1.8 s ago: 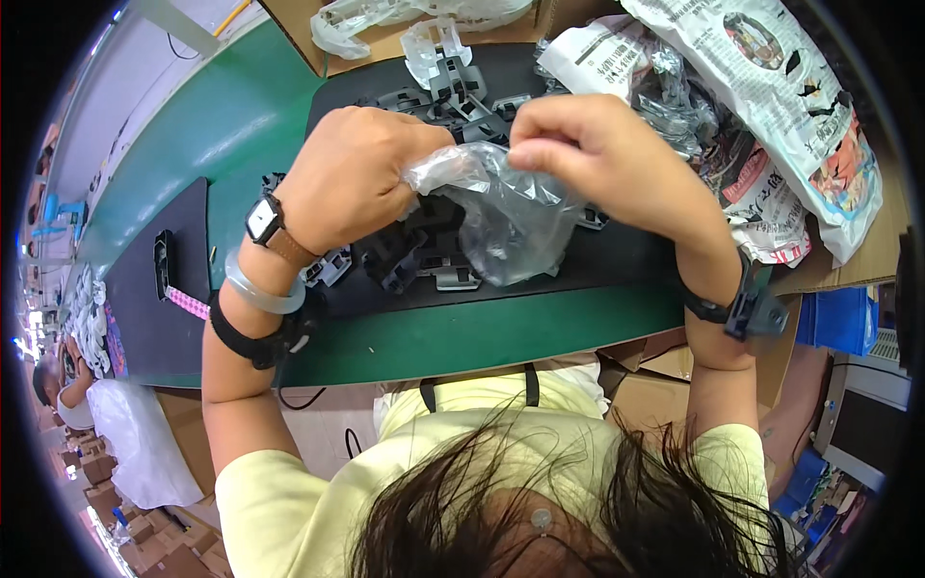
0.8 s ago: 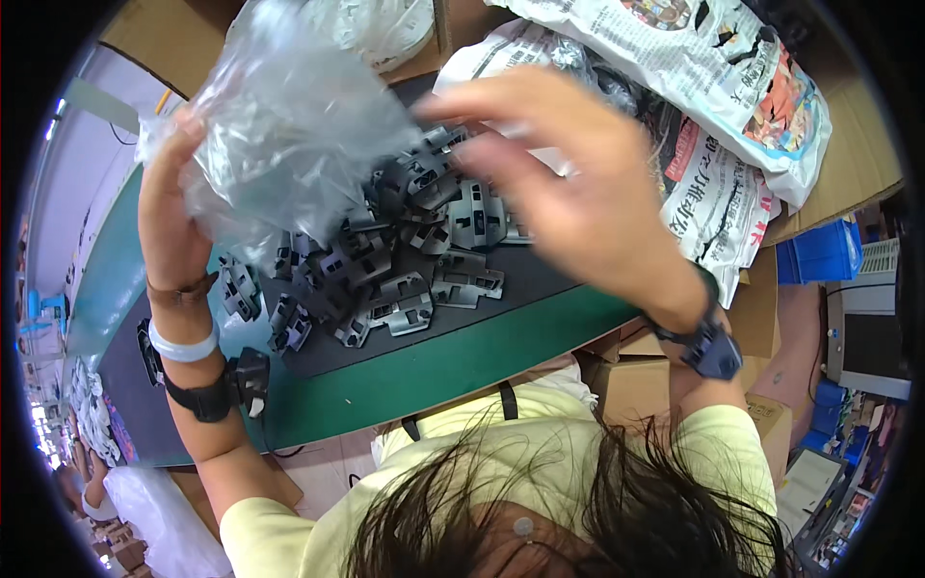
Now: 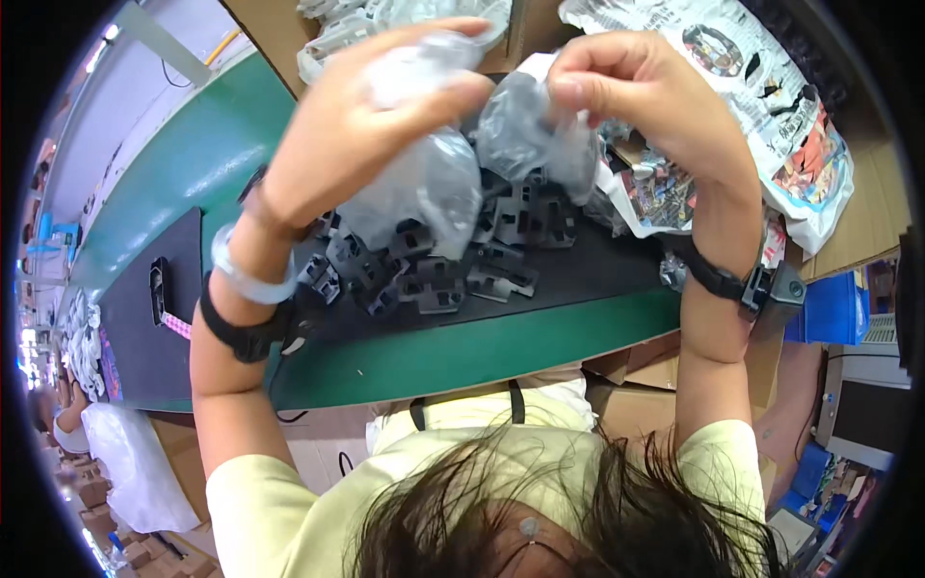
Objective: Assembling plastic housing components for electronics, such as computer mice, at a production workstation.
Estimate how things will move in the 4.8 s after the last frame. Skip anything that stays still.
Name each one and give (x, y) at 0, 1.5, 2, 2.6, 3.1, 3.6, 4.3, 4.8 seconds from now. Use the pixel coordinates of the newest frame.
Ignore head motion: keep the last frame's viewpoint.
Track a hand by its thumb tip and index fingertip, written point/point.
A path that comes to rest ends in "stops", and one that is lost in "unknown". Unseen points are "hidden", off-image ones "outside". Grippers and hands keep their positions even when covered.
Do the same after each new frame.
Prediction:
bunch of clear plastic bags: (412, 166) (342, 156) (494, 167) (442, 205) (422, 220) (414, 178) (389, 153) (435, 133)
clear bag of black parts: hidden (621, 111) (609, 127) (520, 136) (510, 175) (488, 111) (468, 84) hidden
left hand: (456, 93)/(464, 61) (293, 105)/(289, 97) (571, 148)/(572, 64) (452, 122)/(458, 117) (457, 161)/(465, 137) (399, 87)/(411, 75) (358, 65)/(388, 66) (443, 152)/(446, 91)
right hand: (557, 78)/(566, 98) (628, 122)/(629, 96) (643, 85)/(621, 66) (606, 150)/(580, 142) (543, 106)/(542, 120) (576, 53)/(558, 44) (413, 197)/(422, 190) (648, 150)/(648, 130)

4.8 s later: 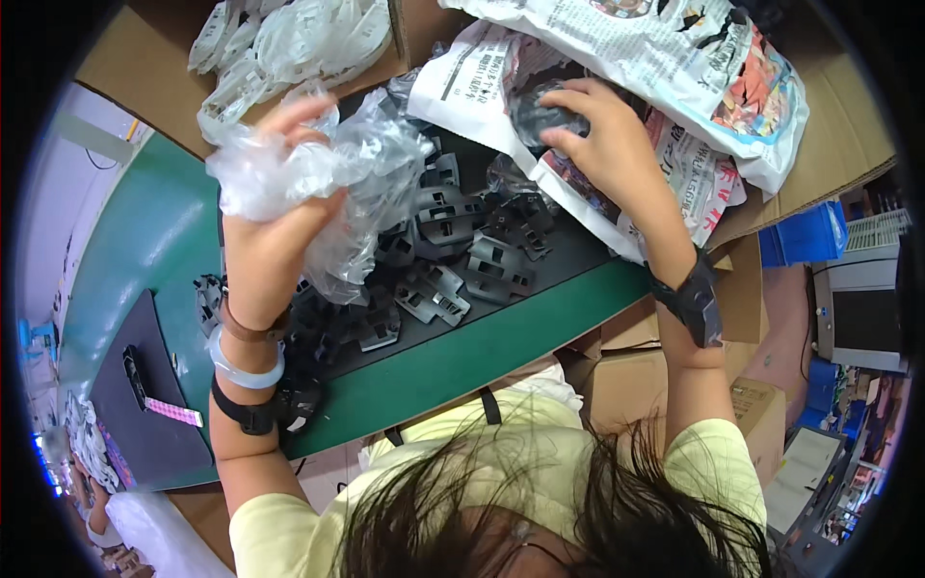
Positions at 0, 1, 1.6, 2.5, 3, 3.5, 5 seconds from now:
bunch of clear plastic bags: (318, 181) (265, 268) (298, 231) (383, 393) (386, 287) (341, 253) (137, 142)
clear bag of black parts: (546, 113) (592, 79) (393, 193) (387, 208) (397, 206) (364, 198) (278, 69)
left hand: (332, 197)/(317, 134) (280, 214)/(293, 161) (342, 164)/(337, 155) (392, 340)/(366, 313) (382, 258)/(371, 225) (324, 227)/(323, 210) (172, 58)/(155, 41)
right hand: (566, 123)/(561, 101) (567, 102)/(592, 60) (512, 121)/(468, 127) (417, 190)/(445, 146) (446, 181)/(425, 156) (412, 171)/(409, 135) outside

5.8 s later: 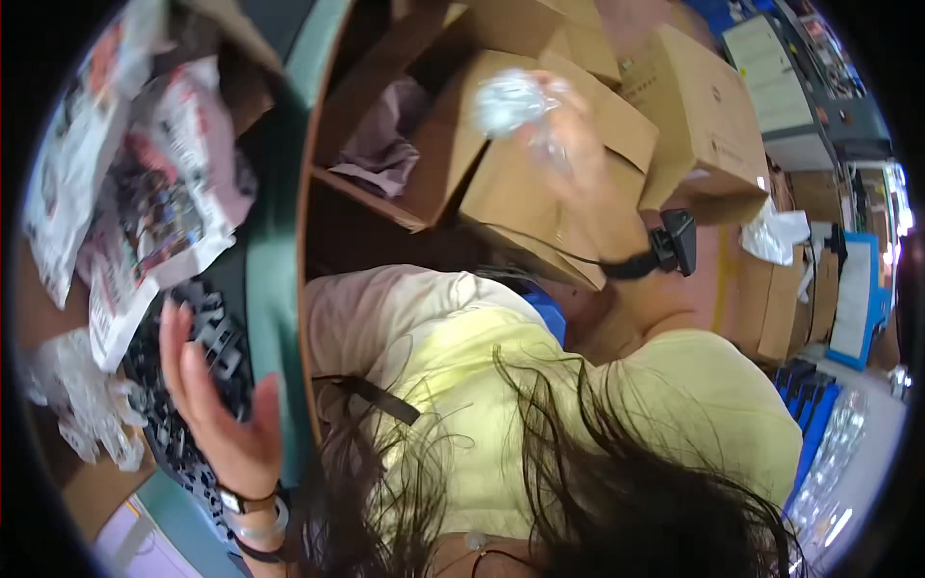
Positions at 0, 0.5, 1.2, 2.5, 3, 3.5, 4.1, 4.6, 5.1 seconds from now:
bunch of clear plastic bags: (517, 104) (570, 170) hidden hidden hidden hidden hidden hidden hidden
cardboard box with taped flaps: (556, 188) (557, 166) (541, 169) hidden hidden hidden hidden hidden hidden
white plastic mouse housing: hidden hidden hidden (156, 365) (199, 432) (170, 423) (165, 474) (175, 505) (191, 529)
black plastic mouse cover: hidden hidden hidden hidden hidden (147, 369) (151, 499) (180, 523) (185, 531)
white plastic mouse housing: hidden hidden hidden (98, 330) (128, 409) (128, 461) stops
white plastic mouse housing: hidden hidden hidden (141, 424) (160, 452) (155, 491) stops
left hand: (259, 370)/(183, 329) (259, 369)/(213, 311) (252, 435)/(235, 396) (124, 423)/(115, 413) (153, 461)/(145, 449) (198, 472)/(182, 466) (163, 526)/(157, 502) (189, 544)/(160, 512) (197, 552)/(169, 523)
right hand: (534, 88)/(521, 84) (546, 174)/(556, 177) (556, 169)/(560, 163) (95, 405)/(91, 361) (104, 431)/(90, 420) (160, 382)/(141, 345) (124, 485)/(120, 473) (155, 513)/(148, 512) (177, 526)/(139, 500)

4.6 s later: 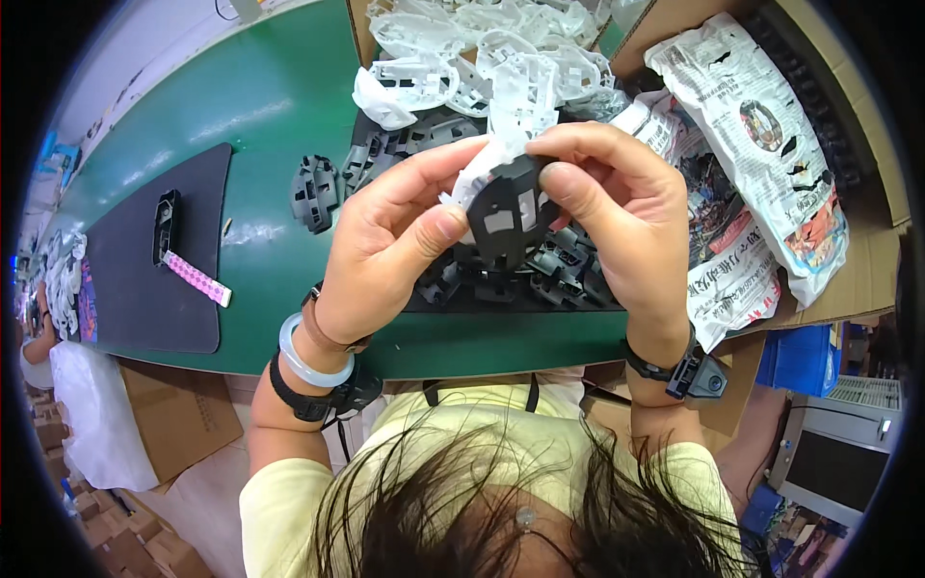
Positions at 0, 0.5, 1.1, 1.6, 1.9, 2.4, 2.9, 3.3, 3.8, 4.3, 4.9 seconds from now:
white plastic mouse housing: (480, 173) (427, 182) (468, 181) (511, 205) (520, 220) (494, 223) (253, 96) (241, 108) stops
black plastic mouse cover: (509, 210) (462, 190) (467, 205) (507, 228) (512, 241) (492, 243) (248, 76) hidden hidden hidden hidden
white plastic mouse housing: (523, 94) (523, 94) (523, 94) (523, 94) (523, 94) (523, 94) (523, 94) (550, 109) (535, 67) (517, 206) (468, 210)
black plastic mouse cover: hidden hidden hidden hidden hidden hidden hidden hidden (601, 168) (570, 208) (511, 216)
left hand: (461, 204)/(480, 141) (451, 220)/(467, 154) (451, 228)/(443, 165) (496, 268)/(488, 188) (491, 261)/(496, 205) (462, 238)/(478, 204) (246, 57)/(245, 70) (544, 54)/(532, 51) (520, 59)/(520, 56) (458, 167)/(487, 119) (506, 248)/(480, 147)
right hand: (550, 180)/(538, 152) (483, 186)/(513, 112) (455, 253)/(507, 168) (500, 265)/(542, 192) (503, 264)/(544, 194) (509, 251)/(514, 230) (556, 272)/(564, 234) (556, 97)/(579, 113) (591, 160)/(581, 134) (567, 180)/(561, 172) (491, 295)/(536, 155)

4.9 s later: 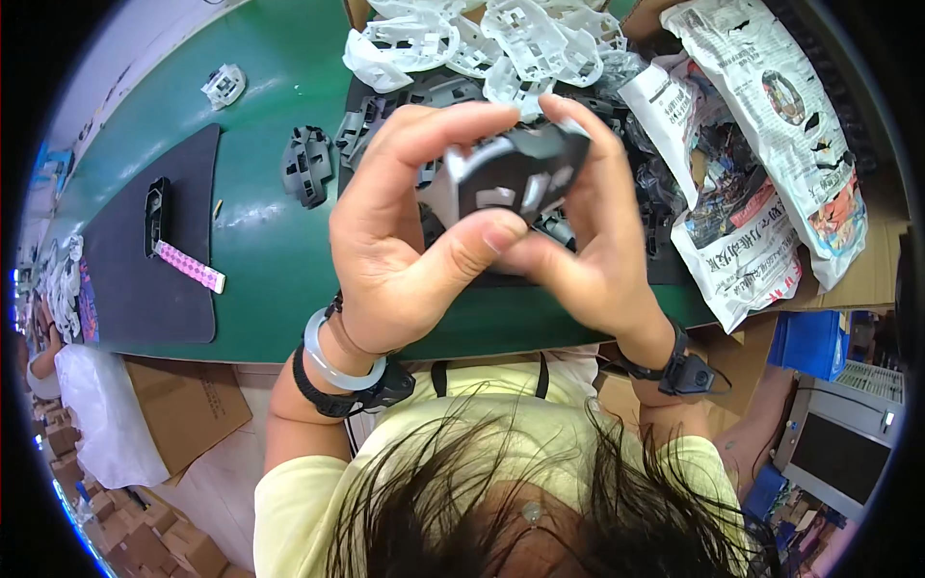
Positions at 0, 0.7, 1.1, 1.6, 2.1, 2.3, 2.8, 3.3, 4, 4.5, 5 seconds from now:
white plastic mouse housing: (462, 171) (549, 190) (238, 53) (223, 100) stops
black plastic mouse cover: (520, 171) (579, 247) (229, 27) (234, 79) stops
white plastic mouse housing: (523, 36) (523, 36) (523, 36) (523, 36) (527, 32) (544, 95) (515, 174) (503, 158) (462, 177) (519, 178) (539, 189)
black plastic mouse cover: hidden hidden hidden (583, 123) (630, 133) (619, 118) (586, 188) (533, 202) (515, 162) (537, 199) (548, 209)
left hand: (512, 217)/(475, 101) (510, 304)/(519, 182) (225, 17)/(237, 28) (432, 90)/(466, 68) (492, 44)/(488, 30) (503, 134)/(516, 70) (505, 180)/(520, 109) (490, 173)/(524, 119) (520, 223)/(517, 127) (521, 223)/(509, 159) (521, 244)/(521, 168)
right hand: (497, 272)/(542, 110) (607, 258)/(586, 177) (588, 219)/(606, 161) (586, 127)/(593, 107) (666, 143)/(664, 114) (657, 131)/(635, 95) (561, 145)/(567, 148) (499, 155)/(535, 92) (548, 192)/(586, 104) (547, 222)/(568, 145) (532, 237)/(577, 166)

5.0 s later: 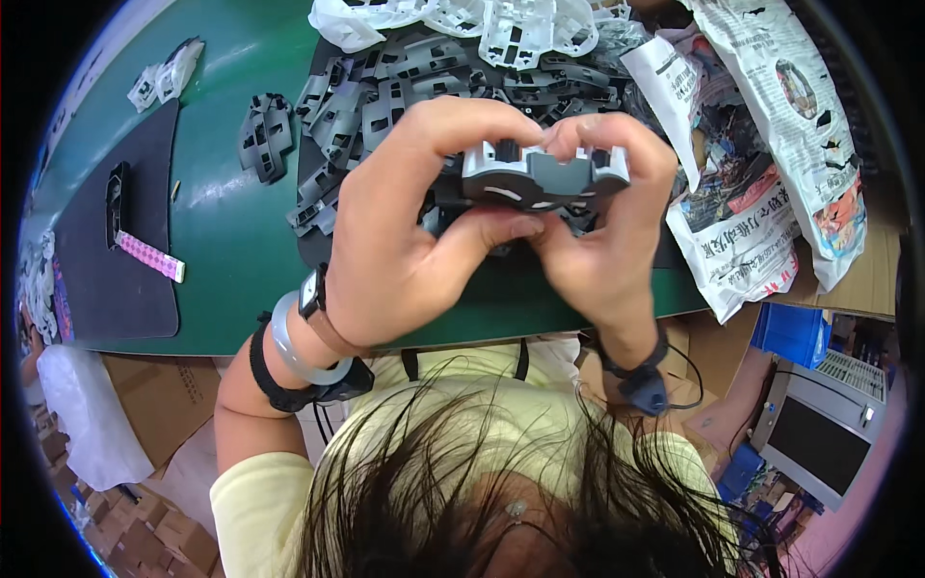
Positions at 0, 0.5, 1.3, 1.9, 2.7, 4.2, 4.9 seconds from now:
white plastic mouse housing: (545, 159) (570, 147) (166, 50) stops
black plastic mouse cover: (545, 182) (570, 223) hidden hidden hidden hidden hidden
white plastic mouse housing: (370, 14) (370, 14) (370, 14) (430, 83) (465, 116) (492, 128) (516, 134)
black plastic mouse cover: hidden hidden hidden (635, 96) (608, 152) (554, 150) (519, 162)
left hand: (510, 223)/(517, 131) (517, 237)/(516, 153) (293, 21)/outside (425, 92)/(425, 16) (402, 99)/(486, 70) (481, 186)/(504, 96) (505, 218)/(500, 116)
right hand: (521, 213)/(583, 134) (588, 240)/(599, 156) (555, 138)/(561, 98) (656, 104)/(664, 83) (593, 134)/(592, 68) (621, 138)/(619, 66) (503, 227)/(562, 120)

